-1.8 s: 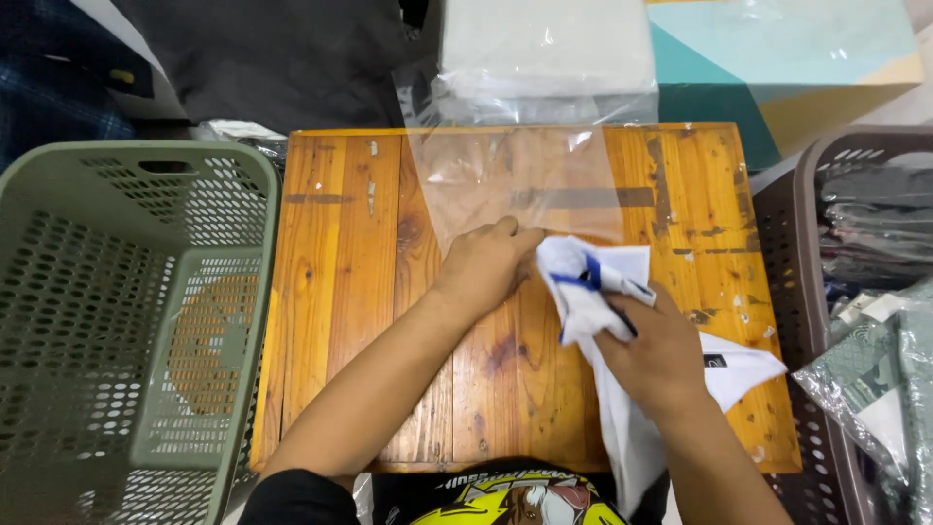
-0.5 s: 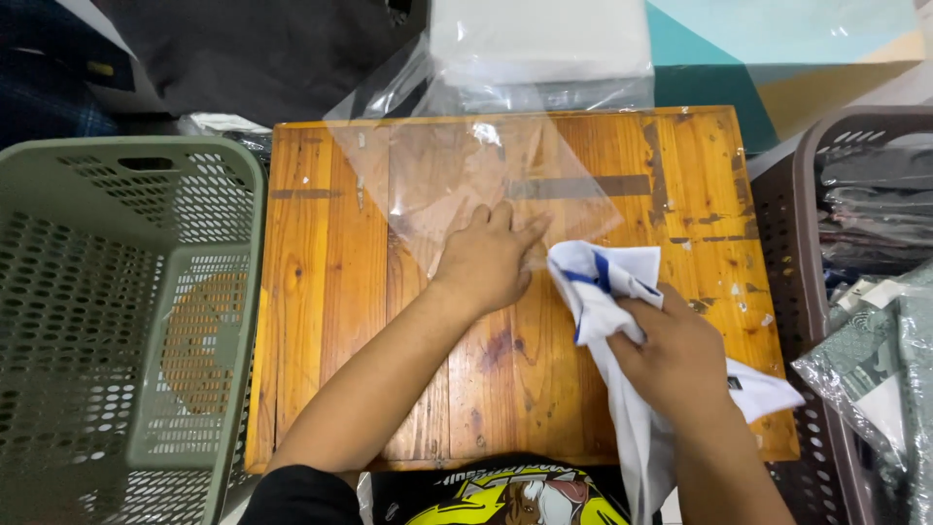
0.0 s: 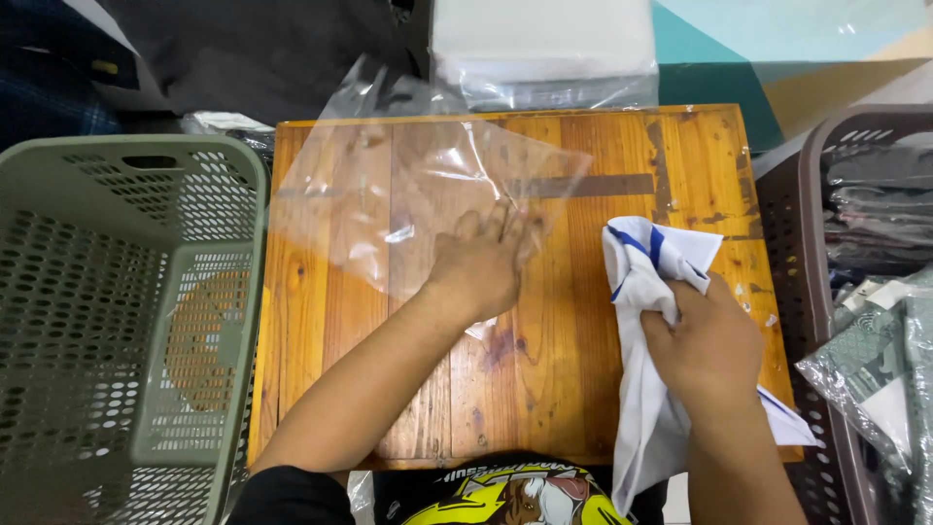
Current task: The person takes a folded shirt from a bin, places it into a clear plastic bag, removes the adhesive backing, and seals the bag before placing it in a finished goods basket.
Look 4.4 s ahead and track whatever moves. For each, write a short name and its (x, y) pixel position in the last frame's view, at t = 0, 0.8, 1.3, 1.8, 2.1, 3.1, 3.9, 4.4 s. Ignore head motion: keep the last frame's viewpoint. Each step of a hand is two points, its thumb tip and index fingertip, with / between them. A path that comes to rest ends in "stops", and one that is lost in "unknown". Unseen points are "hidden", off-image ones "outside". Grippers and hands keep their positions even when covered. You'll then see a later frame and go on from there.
white folded shirt with blue collar: (656, 343) (610, 335) (585, 321) (557, 338) (547, 330) (520, 324) (514, 310) (520, 303)
clear plastic bag: (415, 190) (430, 179) (424, 168) (456, 131) (458, 121) (518, 133) (512, 141) (515, 142)
left hand: (513, 266)/(520, 212) (496, 266)/(538, 202) (478, 254)/(525, 194) (482, 246)/(538, 185) (486, 241)/(537, 166) (508, 261)/(567, 209) (511, 247)/(556, 225) (534, 279)/(531, 185)
right hand: (648, 315)/(657, 296) (588, 303)/(588, 273) (568, 283)/(557, 257) (530, 267)/(506, 212) (522, 251)/(518, 182) (506, 219)/(527, 194) (531, 255)/(548, 222) (633, 258)/(636, 237)

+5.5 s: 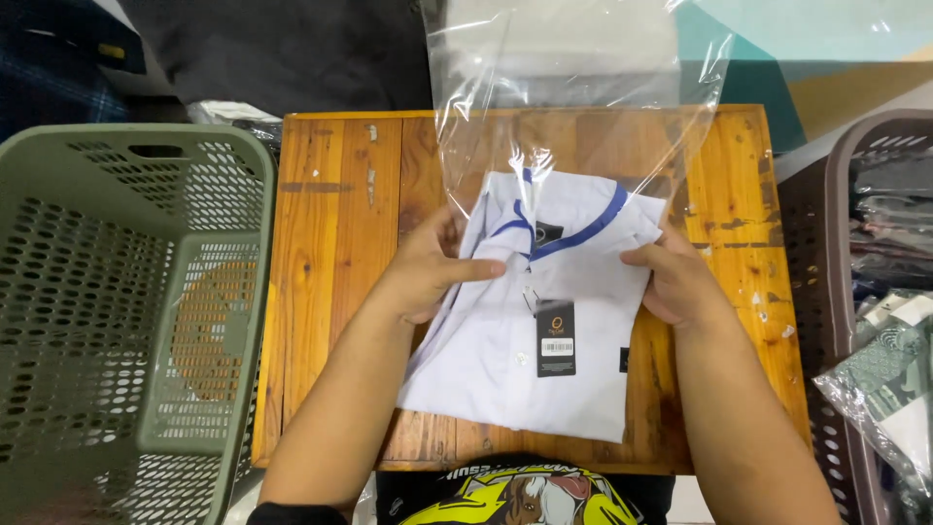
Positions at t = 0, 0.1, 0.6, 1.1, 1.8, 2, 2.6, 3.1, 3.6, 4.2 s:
white folded shirt with blue collar: (536, 306) (533, 313) (528, 310) (523, 308) (520, 315) (519, 316) (520, 321) (518, 336) (520, 345) (521, 332)
clear plastic bag: (569, 139) (565, 145) (543, 144) (536, 144) (535, 151) (534, 151) (539, 155) (530, 182) (526, 250) (524, 269)
left hand: (502, 272)/(474, 206) (501, 280)/(487, 224) (515, 269)/(443, 181) (478, 210)/(475, 211) (491, 247)/(437, 202) (454, 209)/(446, 196) (471, 255)/(446, 200) (459, 284)/(448, 234) (447, 337)/(447, 292) (438, 363)/(438, 310)
right hand: (617, 260)/(616, 202) (626, 267)/(615, 208) (603, 237)/(598, 210) (608, 235)/(595, 223) (619, 229)/(599, 229) (609, 230)/(594, 238) (601, 244)/(598, 235) (584, 281)/(582, 267) (596, 338)/(585, 320) (604, 350)/(598, 318)

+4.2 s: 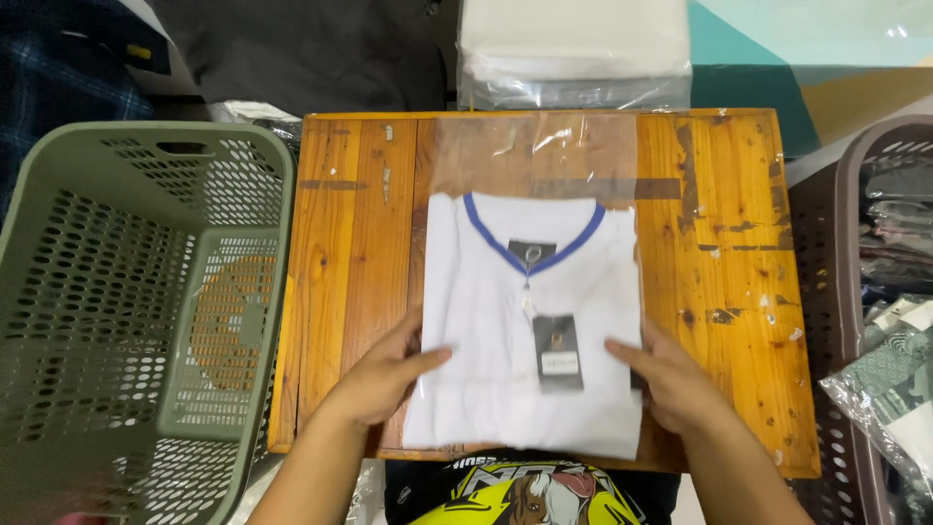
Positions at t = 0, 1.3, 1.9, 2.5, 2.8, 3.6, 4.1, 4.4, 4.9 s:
white folded shirt with blue collar: (529, 324) (538, 259) (534, 250) (531, 243) (528, 243) (509, 266) (516, 236) (516, 237) (503, 235)
clear plastic bag: (534, 262) (534, 220) (533, 219) (535, 215) (528, 219) (505, 235) (509, 229) (512, 232) (504, 225)
left hand: (448, 351)/(449, 302) (477, 376)/(469, 345) (479, 367)/(483, 362) (567, 338)/(607, 310) (597, 317)/(622, 297) (629, 303)/(631, 318) (661, 337)/(652, 312) (476, 265)/(440, 227) (433, 278)/(439, 280)
right hand: (611, 344)/(606, 313) (593, 386)/(631, 340) (498, 378)/(490, 327) (529, 363)/(509, 342) (539, 381)/(520, 358) (584, 388)/(537, 378) (573, 348)/(542, 342) (568, 359)/(526, 343) (528, 353)/(492, 330)

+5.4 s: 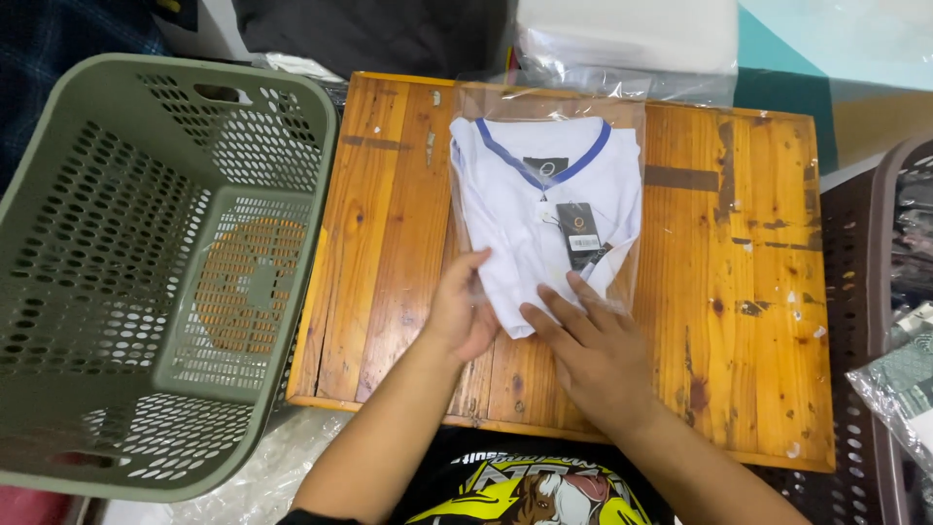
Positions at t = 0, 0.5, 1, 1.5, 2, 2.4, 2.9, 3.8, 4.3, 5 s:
white folded shirt with blue collar: (544, 219) (548, 196) (548, 180) (548, 161) (549, 168) (557, 173) (559, 173) (554, 182) (555, 189) (557, 191)
clear plastic bag: (545, 207) (548, 196) (547, 187) (548, 177) (552, 182) (560, 190) (561, 192) (557, 197) (557, 205) (560, 208)
left hand: (491, 246)/(515, 234) (478, 276)/(520, 243) (477, 286)/(527, 244) (477, 287)/(525, 241) (489, 248)/(498, 256) (496, 253)/(501, 252) (478, 214)/(481, 220) (472, 166)/(473, 174) (477, 148)/(466, 161) (559, 213)/(543, 170)
right hand: (556, 332)/(520, 308) (556, 310)/(526, 286) (551, 285)/(526, 269) (557, 253)/(534, 238) (590, 269)/(616, 232) (570, 296)/(594, 243) (474, 297)/(480, 239) (555, 255)/(600, 204) (577, 245)/(616, 199) (557, 264)/(604, 208)

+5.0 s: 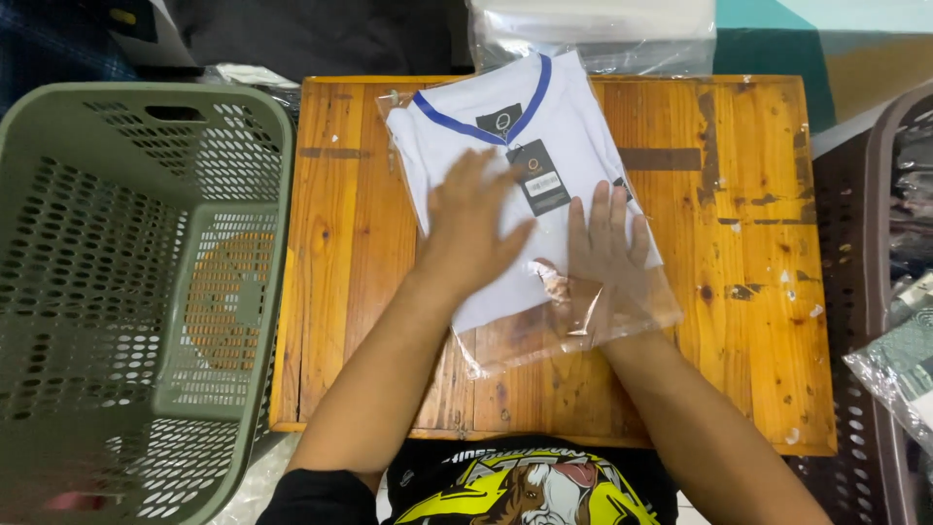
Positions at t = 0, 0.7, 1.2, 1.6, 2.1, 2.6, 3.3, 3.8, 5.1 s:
white folded shirt with blue collar: (525, 190) (531, 190) (537, 192) (539, 194) (537, 192) (540, 193) (538, 191) (534, 192) (561, 208)
clear plastic bag: (529, 207) (534, 209) (540, 211) (540, 210) (541, 211) (541, 212) (540, 208) (535, 206) (583, 209)
left hand: (526, 216)/(505, 170) (550, 226)/(533, 181) (560, 227)/(547, 188) (560, 230)/(547, 190) (560, 228)/(564, 197) (581, 259)/(581, 219) (464, 221)/(449, 180) (454, 262)/(424, 204) (441, 210)/(424, 202)
right hand: (532, 265)/(578, 202) (580, 245)/(613, 197) (572, 220)/(617, 179) (561, 249)/(601, 200) (533, 295)/(594, 224) (539, 316)/(552, 262) (590, 367)/(589, 302) (664, 255)/(673, 227) (679, 229)/(680, 190)

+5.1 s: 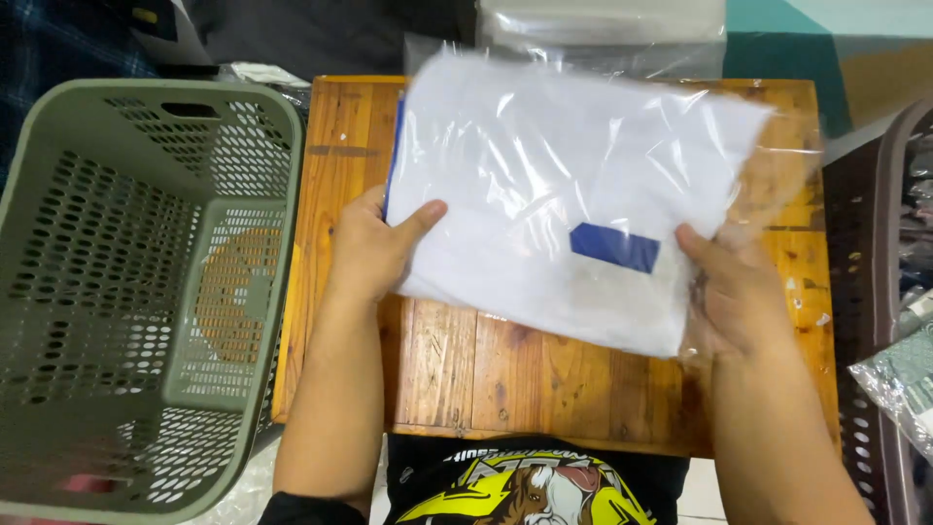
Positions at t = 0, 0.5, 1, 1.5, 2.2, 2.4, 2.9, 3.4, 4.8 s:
white folded shirt with blue collar: (561, 207) (526, 238) (503, 247) (497, 250) (504, 249) (504, 247) (506, 247) (505, 247) (490, 255)
clear plastic bag: (583, 209) (549, 240) (525, 251) (519, 254) (526, 253) (526, 252) (528, 252) (528, 252) (499, 245)
thin adhesive backing strip: hidden hidden hidden hidden hidden hidden (688, 190) (883, 107) hidden
left hand: (441, 207)/(425, 199) (432, 222)/(415, 229) (558, 211)/(546, 164) (668, 167)/(665, 164) (676, 153)/(683, 153) (676, 153)/(689, 153) (675, 154)/(690, 149) (675, 157)/(686, 154) (484, 107)/(477, 110)
right hand: (679, 230)/(682, 191) (691, 228)/(689, 239) (686, 190)/(703, 177) (685, 175)/(681, 161) (682, 168)/(684, 156) (675, 160)/(685, 154) (713, 153)/(708, 151) (905, 144)/(890, 141) (685, 177)/(724, 146)

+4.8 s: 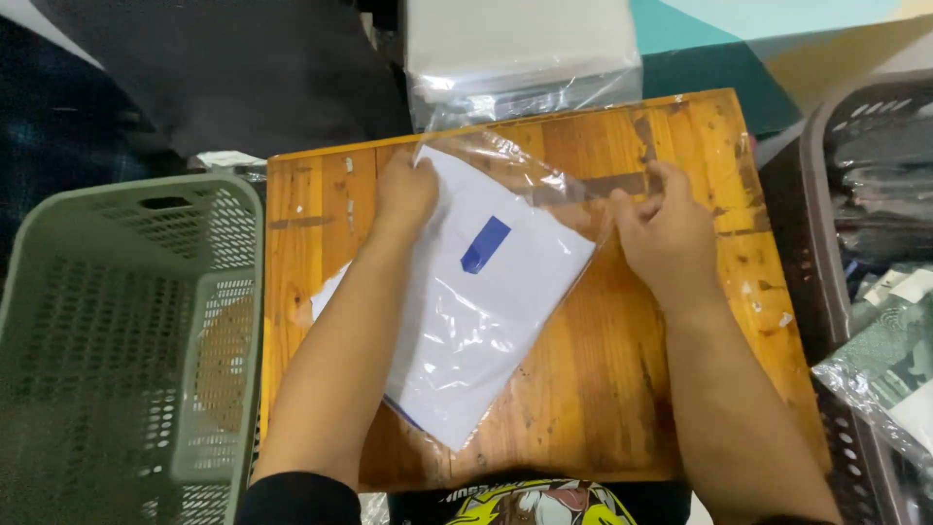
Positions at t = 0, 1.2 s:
white folded shirt with blue collar: (459, 296) (506, 336)
clear plastic bag: (466, 286) (504, 322)
left hand: (427, 162)/(425, 164) (507, 223)/(505, 201)
right hand: (618, 202)/(650, 167) (591, 178)/(605, 160)

